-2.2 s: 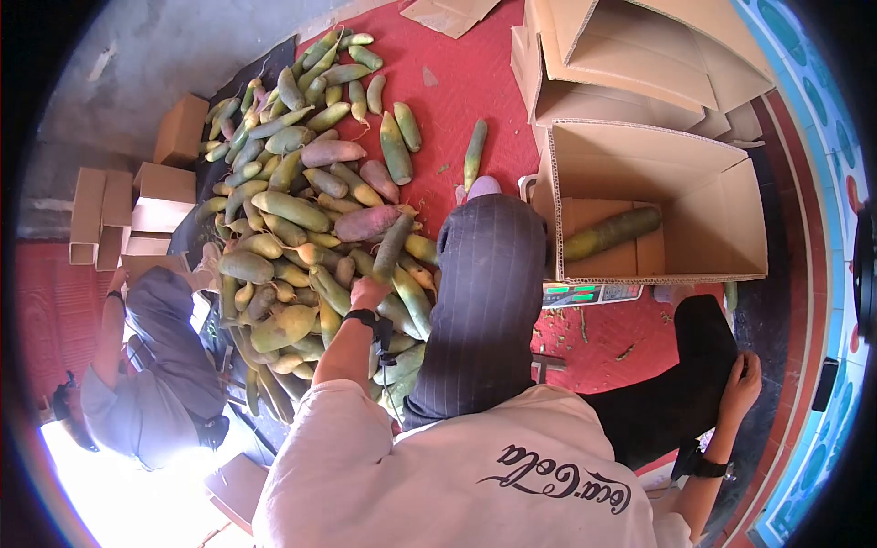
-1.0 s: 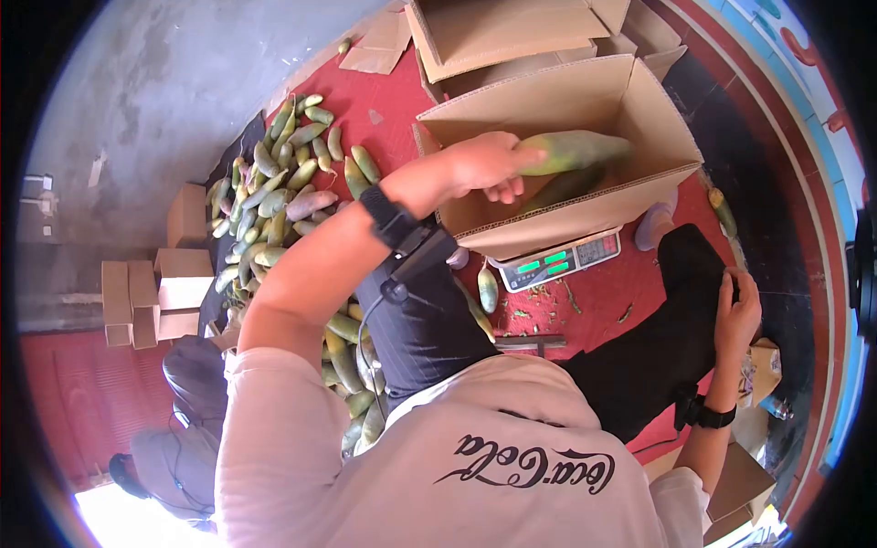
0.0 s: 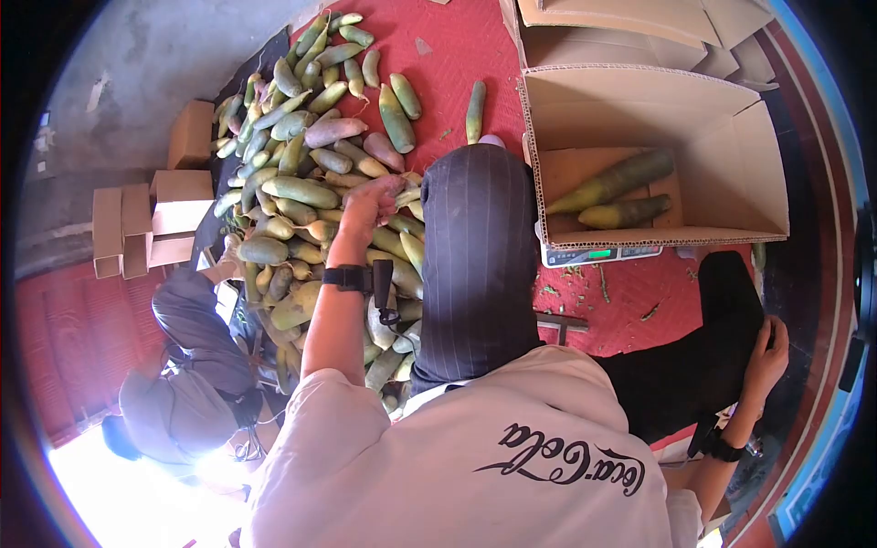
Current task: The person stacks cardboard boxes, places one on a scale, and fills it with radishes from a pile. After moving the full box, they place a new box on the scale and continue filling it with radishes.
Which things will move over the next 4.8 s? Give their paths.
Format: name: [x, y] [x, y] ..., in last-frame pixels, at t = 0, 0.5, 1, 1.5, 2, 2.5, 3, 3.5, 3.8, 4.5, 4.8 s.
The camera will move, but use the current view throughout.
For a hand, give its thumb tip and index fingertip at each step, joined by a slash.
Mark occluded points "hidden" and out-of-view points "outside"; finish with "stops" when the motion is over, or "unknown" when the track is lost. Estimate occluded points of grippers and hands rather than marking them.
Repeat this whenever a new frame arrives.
green radish with yellow end: [397, 248] [397, 248] [413, 272] [383, 255] [584, 127] [649, 192] [608, 214] stops
left hand: [383, 184]/[391, 188] [409, 244]/[412, 230] [405, 285]/[401, 270] [370, 269]/[352, 273] [518, 172]/[468, 179] [663, 198]/[630, 182] [384, 153]/[391, 157] [350, 268]/[334, 257] [337, 252]/[320, 237] [348, 252]/[336, 242] [387, 291]/[375, 275]
right hand: [769, 324]/[772, 317] [770, 320]/[772, 315] [769, 318]/[771, 314] [772, 328]/[774, 324] [772, 335]/[775, 331] [774, 339]/[776, 334] [771, 331]/[773, 325] [769, 323]/[772, 317] stops

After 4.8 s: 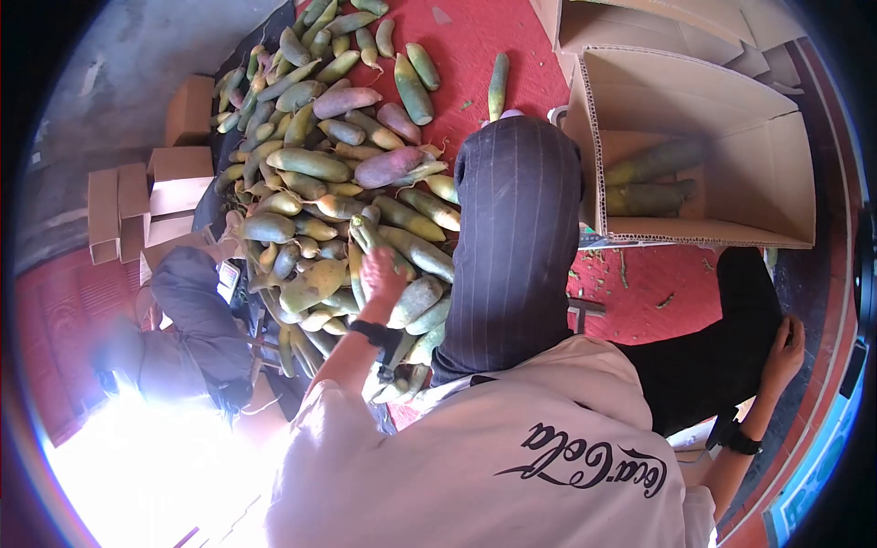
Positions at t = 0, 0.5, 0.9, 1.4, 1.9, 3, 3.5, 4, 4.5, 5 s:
thick pale green radish: [417, 301] [417, 301] [416, 294] [368, 112] [696, 105] [692, 167] stops
left hand: [403, 271]/[390, 253] [427, 297]/[425, 280] [426, 291]/[410, 269] [311, 144]/[277, 115] [747, 110]/[704, 38] [668, 55]/[640, 53] [384, 187]/[388, 187] [429, 212]/[423, 207] [412, 196]/[404, 184] [416, 202]/[411, 199]
right hand: [788, 322]/[790, 316] [788, 324]/[790, 319] [789, 323]/[791, 319] [790, 326]/[794, 323] [793, 337]/[794, 334] [791, 332]/[793, 326] [790, 326]/[792, 320] [789, 323]/[790, 318] stops

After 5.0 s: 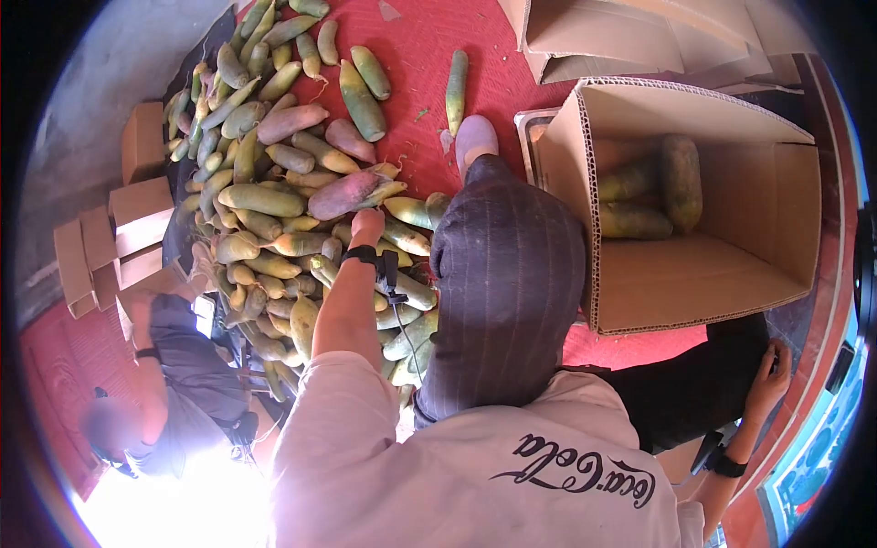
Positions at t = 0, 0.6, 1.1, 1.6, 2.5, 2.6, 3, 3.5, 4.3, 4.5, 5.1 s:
yellow-green radish with long root: [408, 211] [380, 216] hidden [700, 205] [659, 224] stops
left hand: [379, 223]/[374, 219] [353, 227]/[349, 249] unknown
right hand: [774, 348]/[775, 344] [776, 354]/[778, 349] [774, 368]/[777, 363] [774, 375]/[777, 370] [773, 357]/[776, 349] [773, 356]/[776, 348] [772, 352]/[776, 344] [771, 354]/[774, 349] [571, 340]/[571, 321] [536, 315]/[532, 301] [498, 232]/[507, 213]

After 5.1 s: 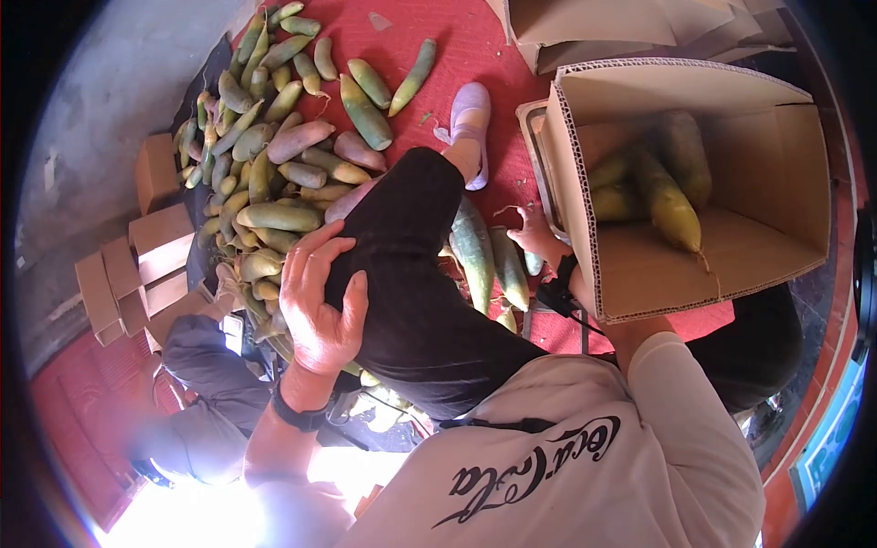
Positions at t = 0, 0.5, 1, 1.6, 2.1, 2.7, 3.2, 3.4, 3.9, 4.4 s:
yellow-green radish with long root: [667, 203] [667, 203] [667, 203] [667, 203] [656, 203] [591, 197] stops
small radish with thin root: [533, 255] [525, 277] [781, 304] [712, 168] stops
large tapered green radish: [471, 251] [471, 251] [471, 251] [471, 251] [471, 251] [471, 251] [471, 251] [471, 251] [486, 246] [568, 282]
left hand: [361, 276]/[348, 246] [366, 279]/[354, 257] [393, 284]/[377, 263] [380, 282]/[366, 266] [378, 280]/[366, 262] [376, 282]/[363, 263] [369, 277]/[360, 254] [367, 273]/[361, 248] [364, 275]/[358, 248] [370, 277]/[365, 258]
right hand: [513, 227]/[520, 207] [541, 313]/[536, 307] unknown

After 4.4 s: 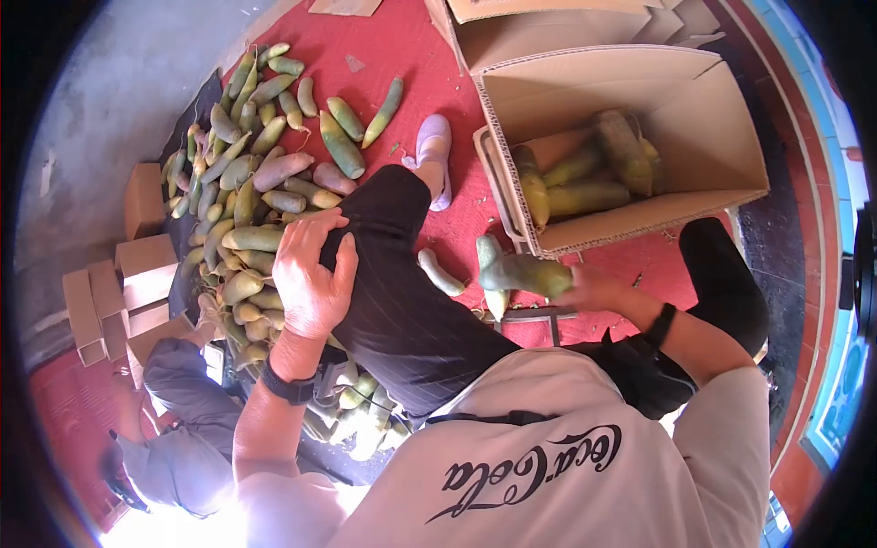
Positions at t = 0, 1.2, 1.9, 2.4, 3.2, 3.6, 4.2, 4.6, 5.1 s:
large tapered green radish: [528, 275] [624, 152] [630, 174] stops
plump green radish with yellow tip: [491, 267] [491, 267] [491, 267] [491, 267] [493, 277] [494, 285] [565, 324] [646, 170] [581, 203]
right hand: [554, 300]/[559, 286] [663, 163]/[667, 155] [710, 217]/[712, 206] [519, 296]/[518, 286] [487, 279]/[501, 264] [494, 280]/[501, 272] [604, 350]/[586, 301] [685, 213]/[678, 146] [710, 184]/[706, 157]

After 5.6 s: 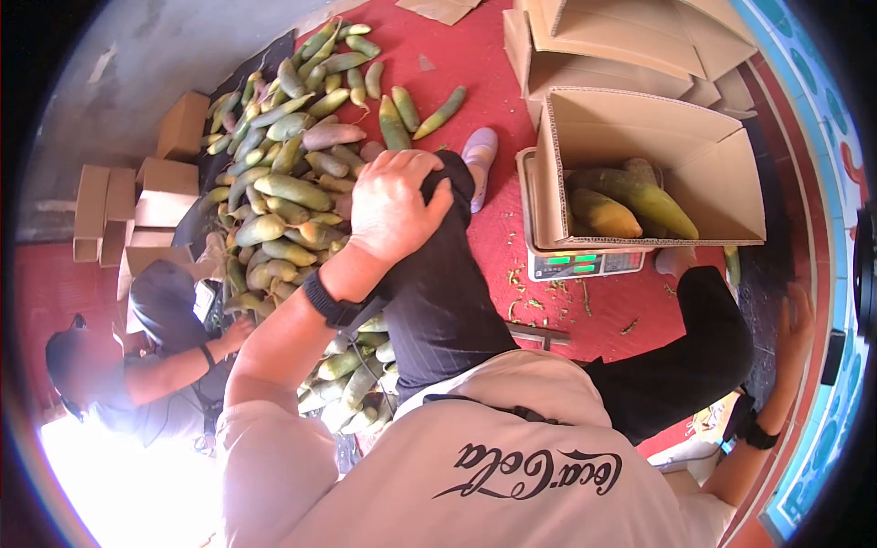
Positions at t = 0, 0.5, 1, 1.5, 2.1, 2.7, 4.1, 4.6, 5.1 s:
long green radish with root: hidden hidden [357, 277] [357, 277] [357, 277] [361, 281] [505, 96] [594, 154] [594, 154]
left hand: [440, 183]/[436, 166] [479, 178]/[474, 156] [337, 226]/[331, 217] [325, 275]/[321, 271] [320, 317]/[288, 312] [347, 253]/[333, 229] [574, 104]/[546, 85] [641, 145]/[620, 126] [386, 155]/[392, 153]
right hand: [787, 300]/[790, 286] [756, 301]/[762, 281] [757, 303]/[762, 286] [756, 305]/[760, 287] [758, 307]/[760, 294] [760, 312]/[763, 302] [765, 331]/[768, 327] [765, 333]/[767, 327] [760, 327]/[763, 321]

